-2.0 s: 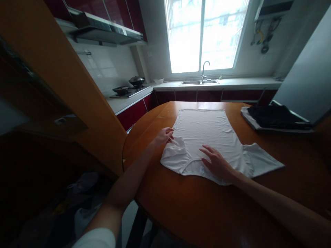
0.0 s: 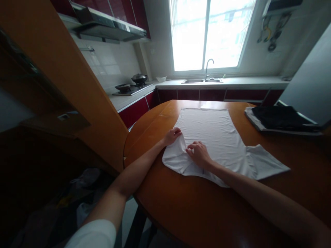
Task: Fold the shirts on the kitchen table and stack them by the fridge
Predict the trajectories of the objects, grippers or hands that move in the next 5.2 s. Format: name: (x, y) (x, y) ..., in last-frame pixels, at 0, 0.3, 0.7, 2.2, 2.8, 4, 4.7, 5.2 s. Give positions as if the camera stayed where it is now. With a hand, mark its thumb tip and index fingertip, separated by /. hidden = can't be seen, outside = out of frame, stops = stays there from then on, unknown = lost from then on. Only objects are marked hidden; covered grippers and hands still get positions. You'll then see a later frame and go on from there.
left hand: (182, 133)/(180, 134) (181, 133)/(179, 133) (181, 132)/(179, 133) (177, 138)/(181, 133) (169, 134)/(172, 135) (177, 136)/(177, 136) (173, 135)/(174, 129) (181, 136)/(184, 133)
right hand: (187, 150)/(187, 150) (186, 151)/(185, 152) (189, 145)/(188, 146) (156, 182)/(162, 161) (156, 181)/(159, 163) (157, 180)/(160, 165) (158, 175)/(160, 164) (164, 168)/(173, 154)

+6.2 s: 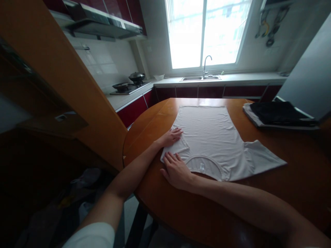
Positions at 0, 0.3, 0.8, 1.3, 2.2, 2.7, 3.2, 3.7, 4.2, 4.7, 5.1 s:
white T-shirt: (207, 139) (207, 139) (207, 139) (206, 138) (206, 138) (205, 137) (203, 137) (202, 135) stops
left hand: (180, 138)/(184, 132) (174, 129)/(177, 124) (178, 136)/(179, 130) (183, 139)/(184, 132) (178, 134)/(177, 129) (183, 138)/(183, 130) (189, 144)/(186, 134) (187, 142)/(184, 134) (188, 138)/(187, 131) (191, 140)/(193, 133) (216, 151)/(222, 152)
right hand: (161, 171)/(161, 158) (157, 176)/(157, 164) (158, 176)/(159, 165) (157, 176)/(159, 165) (160, 169)/(165, 155) (178, 158)/(177, 149) (259, 143)/(262, 139) (263, 151)/(269, 154) (264, 145)/(263, 140) (230, 132)/(231, 130) (236, 134)/(236, 136)

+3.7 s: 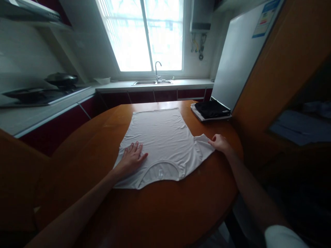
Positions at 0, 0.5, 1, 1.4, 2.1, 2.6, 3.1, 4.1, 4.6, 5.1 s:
left hand: (145, 154)/(141, 145) (145, 149)/(144, 141) (147, 151)/(149, 142) (172, 154)/(178, 153) (177, 147)/(182, 148) (178, 148)/(182, 149) (176, 148)/(182, 150) (174, 149)/(181, 149) (174, 150)/(180, 150) (177, 153)/(182, 152)
right hand: (208, 142)/(212, 142) (207, 137)/(206, 133) (183, 132)/(183, 130) (188, 133)/(189, 135) (188, 134)/(189, 133) (186, 131)/(186, 132) (183, 133)/(182, 132) (185, 132)/(183, 130) (194, 129)/(191, 130) (191, 135)/(187, 135)

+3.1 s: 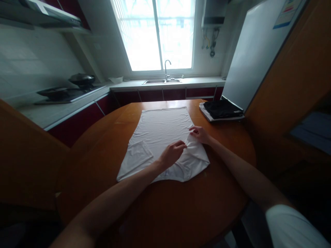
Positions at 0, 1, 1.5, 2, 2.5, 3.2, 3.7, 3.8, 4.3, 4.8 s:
left hand: (182, 148)/(188, 150) (181, 149)/(187, 150) (180, 150)/(186, 150) (183, 152)/(188, 152) (181, 148)/(187, 147) (191, 132)/(191, 131) (192, 137)/(196, 137) (197, 148)/(201, 142) (212, 190)/(213, 164) (215, 198)/(219, 173)
right hand: (190, 133)/(189, 132) (192, 132)/(190, 130) (201, 129)/(198, 130) (198, 136)/(194, 135) (200, 134)/(196, 135) (205, 143)/(198, 145) (198, 133)/(198, 135) (195, 134)/(197, 135) (195, 135)/(197, 134) (197, 132)/(197, 132)

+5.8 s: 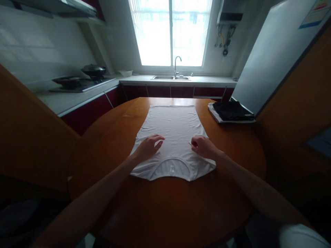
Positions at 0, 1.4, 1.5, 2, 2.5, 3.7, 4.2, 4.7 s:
left hand: (162, 141)/(166, 140) (202, 133)/(198, 136) (201, 133)/(198, 135) (197, 141)/(201, 137) (195, 160)/(197, 145) (157, 154)/(161, 143) (142, 182)/(154, 175) (128, 171)/(141, 168)
right hand: (193, 146)/(192, 148) (202, 135)/(204, 139) (202, 136)/(204, 138) (202, 137)/(203, 137) (195, 138)/(194, 132) (187, 154)/(185, 143) (201, 179)/(192, 169) (211, 165)/(202, 164)

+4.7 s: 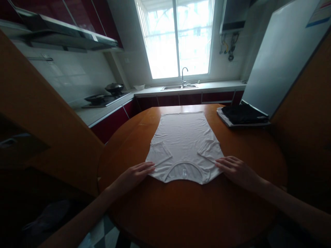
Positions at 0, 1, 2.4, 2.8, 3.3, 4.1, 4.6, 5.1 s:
white T-shirt: (184, 143) (184, 149) (184, 137) stops
left hand: (146, 172)/(156, 170) (146, 170)/(150, 169) (160, 134)/(159, 135) (171, 140)/(173, 137) (173, 143)/(173, 137) (174, 141)/(174, 134) unknown
right hand: (223, 169)/(214, 168) (228, 160)/(227, 161) (209, 132)/(209, 132) (210, 131)/(210, 131) (195, 139)/(197, 133) (203, 132)/(205, 126) (188, 145)/(189, 137) (204, 137)/(206, 132)

